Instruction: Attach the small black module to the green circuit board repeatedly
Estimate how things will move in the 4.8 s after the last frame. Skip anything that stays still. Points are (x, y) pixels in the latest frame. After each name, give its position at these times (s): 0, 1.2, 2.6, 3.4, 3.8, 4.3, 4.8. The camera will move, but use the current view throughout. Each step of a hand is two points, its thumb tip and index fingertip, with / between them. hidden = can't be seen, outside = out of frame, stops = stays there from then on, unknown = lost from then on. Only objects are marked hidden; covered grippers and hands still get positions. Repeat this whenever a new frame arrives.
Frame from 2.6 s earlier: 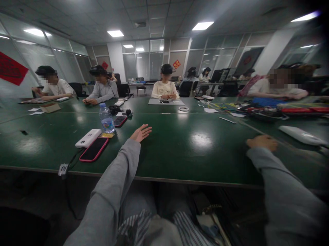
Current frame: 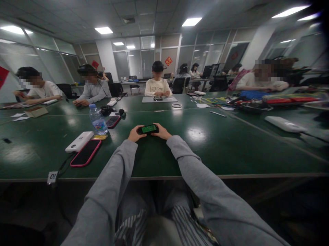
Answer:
green circuit board with small display: (148, 128) (146, 125) (142, 127) (138, 126) stops
small black plastic case: (148, 131) (153, 126) (150, 126) (151, 123) (153, 124) (155, 124) (154, 127)
left hand: (147, 135)/(144, 127) (145, 127)/(143, 124) (141, 124)/(140, 123) (132, 122)/(138, 124) (133, 126)/(139, 124) stops
right hand: (152, 135)/(153, 124) (148, 129)/(152, 123) (146, 133)/(150, 124) (149, 128)/(152, 118) (153, 123)/(156, 118) (154, 126)/(158, 119) (149, 126)/(151, 119)

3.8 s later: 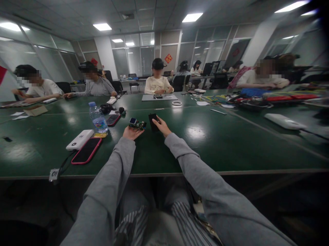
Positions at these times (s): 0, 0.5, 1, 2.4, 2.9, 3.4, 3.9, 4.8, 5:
green circuit board with small display: (137, 124) (138, 124) (138, 125) (145, 126) (145, 126) (144, 126) (142, 127) (144, 129) (143, 129)
small black plastic case: (154, 122) (156, 122) (154, 125) (159, 126) stops
left hand: (133, 123)/(139, 122) (134, 124)/(140, 123) (134, 124)/(140, 124) (148, 128)/(147, 127) (149, 130)/(147, 127) (144, 128)/(144, 125) stops
right hand: (153, 120)/(156, 116) (154, 124)/(158, 117) (149, 124)/(152, 117) (146, 131)/(147, 124) (146, 132)/(147, 125) (143, 132)/(145, 124) (146, 127)/(145, 124) stops

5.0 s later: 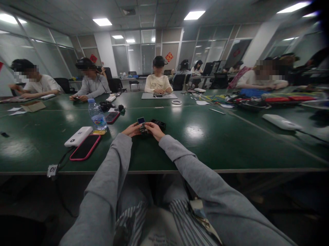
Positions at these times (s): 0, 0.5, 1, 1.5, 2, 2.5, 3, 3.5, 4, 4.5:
small black plastic case: (159, 125) (159, 125) (159, 125) (159, 125) (159, 125) (159, 125) (159, 125) (155, 117) (150, 120) (149, 121)
left hand: (142, 125)/(143, 123) (142, 124)/(143, 125) (142, 123)/(144, 125) (142, 123)/(144, 125) (143, 123)/(144, 125) (142, 123)/(143, 125) (139, 121)/(140, 122) stops
right hand: (145, 126)/(145, 124) (145, 125)/(145, 125) (145, 125)/(145, 125) (145, 125)/(145, 125) (145, 125)/(146, 125) (144, 125)/(145, 125) (156, 119)/(160, 115) (155, 120)/(157, 119) (155, 119)/(154, 120) (155, 119)/(151, 122)

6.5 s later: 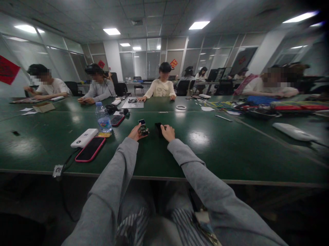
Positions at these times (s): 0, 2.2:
green circuit board with small display: (143, 128) (136, 126)
small black plastic case: (160, 129) (307, 157)
right hand: (161, 126)/(164, 127) (137, 137)/(136, 126)

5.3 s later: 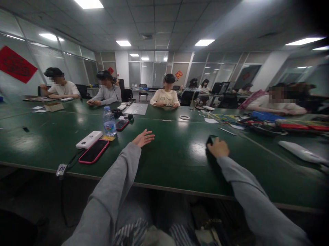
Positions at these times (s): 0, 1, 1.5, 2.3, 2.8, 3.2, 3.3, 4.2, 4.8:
green circuit board with small display: (212, 140) (149, 133) (150, 135) (152, 137) (153, 137) (154, 137) (155, 136) (152, 136) (149, 136)
small black plastic case: (211, 143) (151, 136) (153, 137) (155, 139) (155, 138) (155, 138) (156, 138) (156, 138) (155, 136)
left hand: (146, 129)/(152, 132) (153, 136)/(149, 132) (152, 137)/(149, 132) (153, 139)/(150, 130) (154, 140)/(150, 130) (153, 138)/(151, 129) (153, 135)/(152, 130) (149, 131)/(149, 129) (146, 129)/(154, 132)
right hand: (200, 141)/(206, 137) (151, 141)/(153, 132) (151, 139)/(155, 134) (154, 137)/(155, 135) (155, 136)/(155, 135) (155, 135)/(156, 134) (155, 135)/(156, 133) (156, 134)/(154, 135) (152, 137)/(154, 131)

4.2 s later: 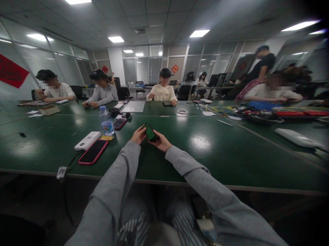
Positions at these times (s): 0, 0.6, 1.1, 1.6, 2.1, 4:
green circuit board with small display: (150, 133) (147, 133) (145, 133) (144, 133) (141, 133) (139, 134)
small black plastic case: (151, 135) (149, 132) (157, 128) (156, 132) (156, 133) hidden
left hand: (146, 128)/(146, 126) (144, 126)/(151, 128) (138, 126)/(147, 127) (137, 127)/(146, 128) (135, 127)/(145, 127) (133, 127)/(142, 129)
right hand: (153, 131)/(151, 132) (149, 134)/(151, 128) (157, 131)/(162, 124) (156, 135)/(161, 129) (157, 134)/(159, 129) unknown

